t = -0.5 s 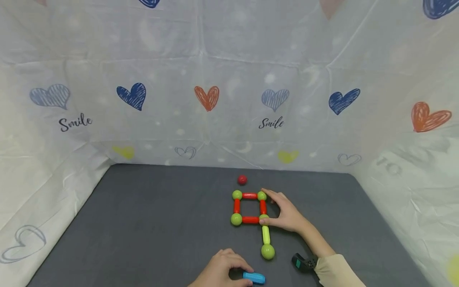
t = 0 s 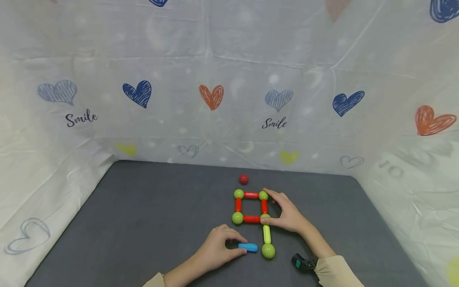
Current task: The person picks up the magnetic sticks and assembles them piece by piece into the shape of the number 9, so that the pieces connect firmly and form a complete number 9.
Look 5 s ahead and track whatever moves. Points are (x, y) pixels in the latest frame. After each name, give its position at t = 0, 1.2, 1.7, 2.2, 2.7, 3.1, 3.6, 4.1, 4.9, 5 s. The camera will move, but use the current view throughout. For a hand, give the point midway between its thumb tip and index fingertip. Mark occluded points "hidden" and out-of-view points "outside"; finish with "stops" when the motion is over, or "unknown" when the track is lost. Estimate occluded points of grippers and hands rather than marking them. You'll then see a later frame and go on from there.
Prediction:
red magnetic ball: (244, 179) (244, 179) (244, 179) (244, 179) (244, 179) (244, 179) (244, 179) (244, 179) (218, 212) (221, 219)
left hand: (246, 250) (251, 254) (251, 252) (252, 253) (247, 233) (234, 186) (244, 178) (243, 178) (219, 212) (223, 221)

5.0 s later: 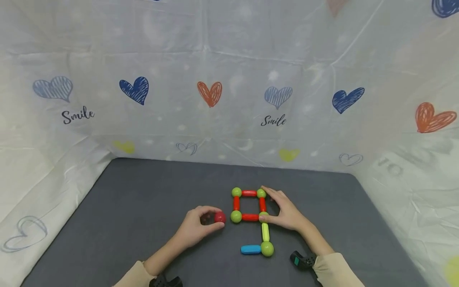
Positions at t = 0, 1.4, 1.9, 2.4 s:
red magnetic ball: (219, 218) (235, 250) stops
left hand: (222, 219) (237, 253) (237, 253) (237, 249)
right hand: (259, 203) (254, 249) stops

